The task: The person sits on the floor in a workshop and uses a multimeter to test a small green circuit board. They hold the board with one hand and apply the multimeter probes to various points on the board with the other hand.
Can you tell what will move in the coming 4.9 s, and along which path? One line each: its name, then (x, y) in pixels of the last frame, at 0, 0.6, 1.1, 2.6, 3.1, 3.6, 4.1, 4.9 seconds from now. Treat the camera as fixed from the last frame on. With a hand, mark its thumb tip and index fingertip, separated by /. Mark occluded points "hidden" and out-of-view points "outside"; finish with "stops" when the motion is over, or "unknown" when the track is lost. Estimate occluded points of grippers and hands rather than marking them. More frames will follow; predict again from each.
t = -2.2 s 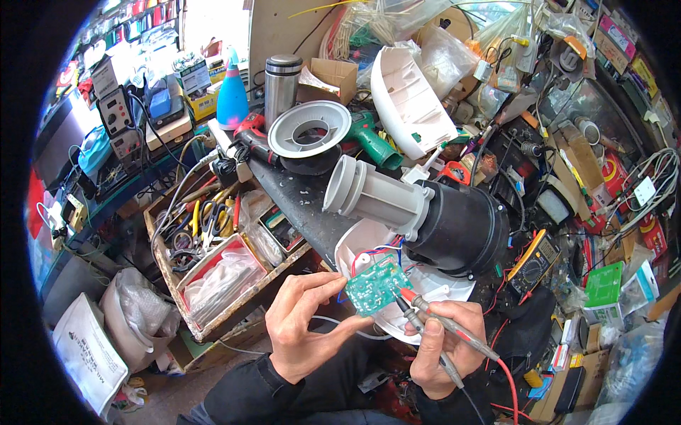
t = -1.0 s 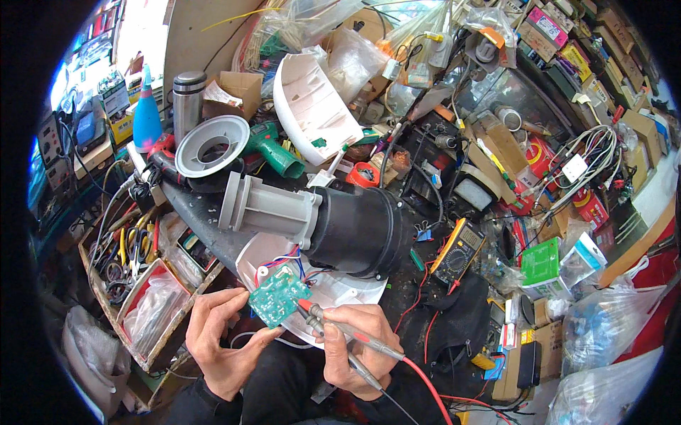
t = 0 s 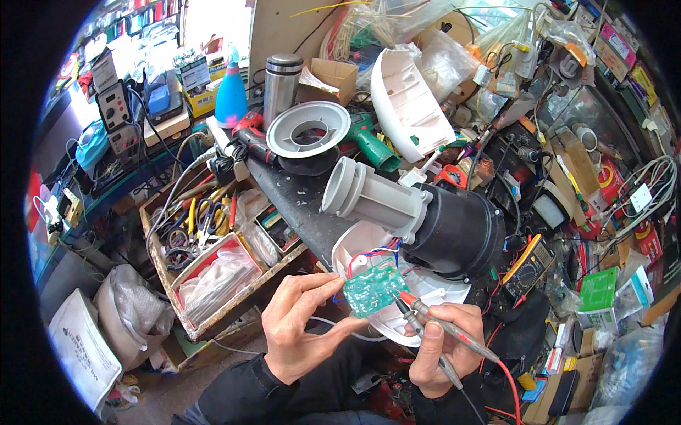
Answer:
pair of red and black multimeter probes: (445, 340) (446, 341) (445, 341) (447, 344) (446, 343) (445, 341) (442, 342) (469, 344)
right hand: (427, 324)/(439, 308) (427, 323)/(439, 309) (424, 324)/(437, 312) (425, 327)/(438, 313) (424, 324)/(433, 309) (418, 323)/(429, 310) (416, 322)/(422, 313) (459, 330)/(461, 309)

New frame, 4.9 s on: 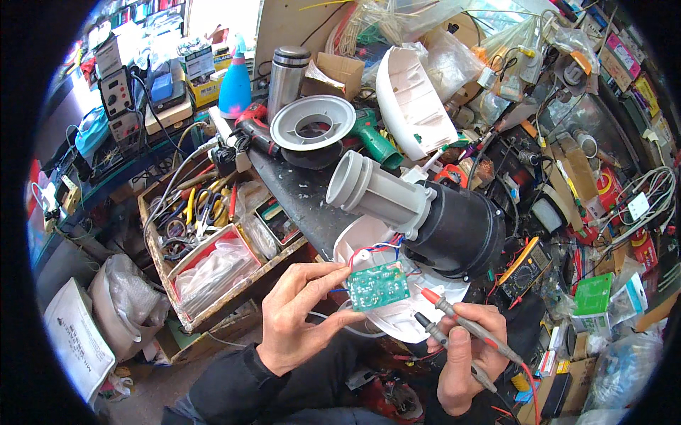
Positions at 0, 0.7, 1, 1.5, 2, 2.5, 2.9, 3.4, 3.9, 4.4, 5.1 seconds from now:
pair of red and black multimeter probes: (468, 341) (445, 338) (444, 338) (443, 337) (440, 340) (434, 343) (440, 339) (443, 340) (442, 339) (441, 337) (432, 341)
left hand: (360, 315)/(348, 269) (360, 318)/(343, 274) (360, 317)/(343, 273) (361, 317)/(343, 274) (360, 317)/(339, 274) (357, 316)/(337, 273) (359, 317)/(341, 273) (360, 317)/(343, 273) (360, 317)/(342, 274) (361, 317)/(341, 273) (352, 316)/(333, 273)
right hand: (458, 328)/(461, 306) (424, 321)/(435, 303) (422, 319)/(433, 304) (419, 317)/(429, 305) (415, 317)/(424, 304) (410, 315)/(421, 301) (419, 319)/(428, 303) (419, 322)/(429, 307) (419, 319)/(429, 305) (419, 319)/(429, 303) (409, 314)/(420, 301)

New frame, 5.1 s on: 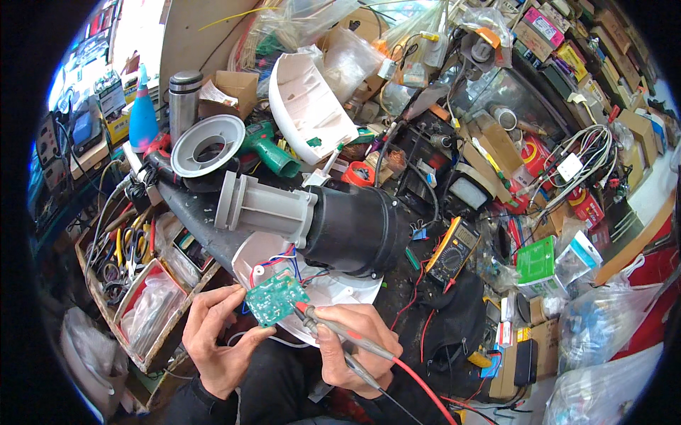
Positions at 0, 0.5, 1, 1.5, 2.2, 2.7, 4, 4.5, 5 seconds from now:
small green circuit board: (276, 299) (275, 298) (273, 296) (272, 295) (285, 302) (284, 303) (285, 304) (267, 297) (263, 286)
pair of red and black multimeter probes: (346, 345) (460, 318) (463, 255) (464, 256) (415, 323) (387, 308) (370, 311) (390, 310) (387, 303)
left hand: (273, 331)/(241, 292) (271, 329)/(239, 290) (264, 329)/(236, 288) (266, 327)/(236, 287) (275, 334)/(253, 287) (274, 331)/(254, 285) (274, 334)/(255, 285) (260, 327)/(237, 286) (248, 312)/(237, 282)
right hand: (316, 322)/(323, 307) (458, 313)/(458, 295) (456, 266)/(459, 244) (454, 263)/(463, 248) (420, 322)/(412, 296) (376, 300)/(372, 284) (354, 301)/(353, 292) (388, 300)/(380, 286) (384, 289)/(372, 274)

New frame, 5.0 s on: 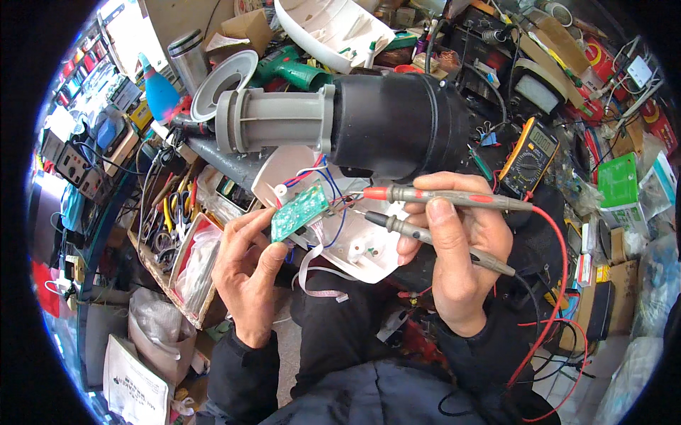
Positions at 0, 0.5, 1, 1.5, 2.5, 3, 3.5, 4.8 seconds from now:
small green circuit board: (299, 212) (292, 207) (282, 207) (274, 218) (258, 208) (247, 201) (282, 219) (328, 229)
pair of red and black multimeter probes: (444, 218) (449, 222) (454, 229) (458, 229) (467, 231) (470, 228) (462, 233) (433, 266)
left hand: (282, 246)/(269, 213) (275, 236)/(268, 214) (259, 231)/(262, 211) (257, 238)/(260, 220) (238, 222)/(254, 227) (226, 217)/(243, 227) (269, 254)/(255, 216) (318, 269)/(287, 214)
right hand: (437, 197)/(421, 178) (440, 202)/(424, 180) (445, 211)/(427, 191) (447, 217)/(434, 197) (456, 219)/(445, 198) (456, 218)/(448, 195) (457, 219)/(443, 206) (418, 256)/(422, 231)

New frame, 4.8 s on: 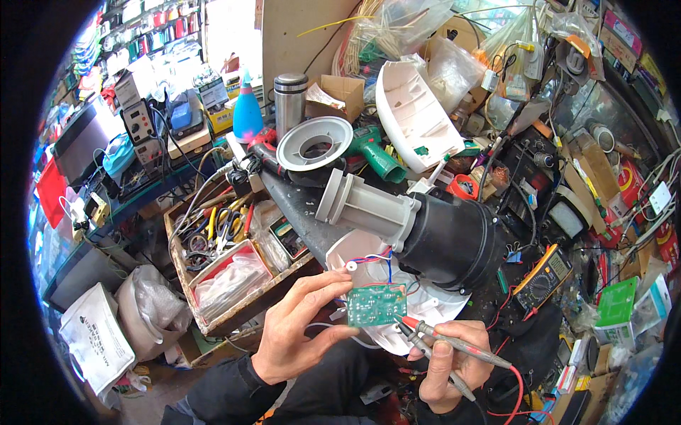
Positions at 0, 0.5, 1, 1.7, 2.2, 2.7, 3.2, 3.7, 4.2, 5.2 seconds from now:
pair of red and black multimeter probes: (447, 352) (464, 332) (455, 332) (454, 333) (446, 338) (447, 339) (448, 338) (455, 335) (455, 337) (448, 337)
right hand: (440, 342)/(446, 325) (457, 323)/(459, 306) (449, 322)/(452, 305) (443, 322)/(447, 307) (429, 320)/(433, 306) (426, 320)/(434, 305) (429, 318)/(435, 305) (437, 321)/(443, 310) (440, 324)/(448, 309) (430, 319)/(436, 307)

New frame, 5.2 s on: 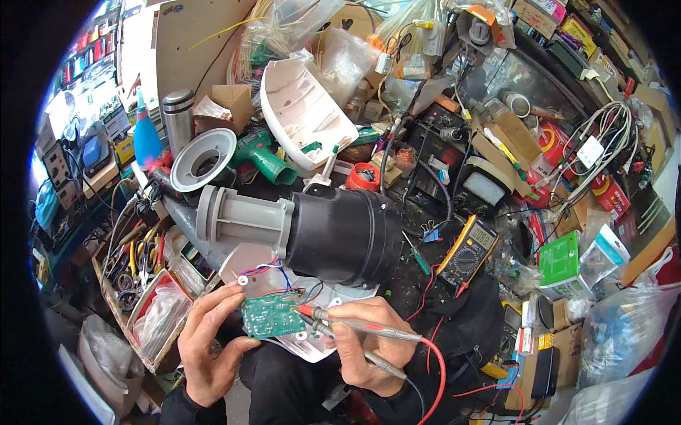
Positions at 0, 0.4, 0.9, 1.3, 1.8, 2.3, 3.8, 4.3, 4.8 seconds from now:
pair of red and black multimeter probes: (358, 337) (360, 337) (360, 337) (360, 337) (360, 336) (360, 337) (370, 333) (384, 327) (378, 328)
right hand: (332, 322)/(335, 308) (332, 321)/(336, 307) (332, 322)/(336, 306) (333, 322)/(336, 306) (333, 321)/(335, 308) (333, 321)/(337, 306) (359, 326)/(361, 309) (378, 317)/(378, 300) (370, 319)/(371, 302)

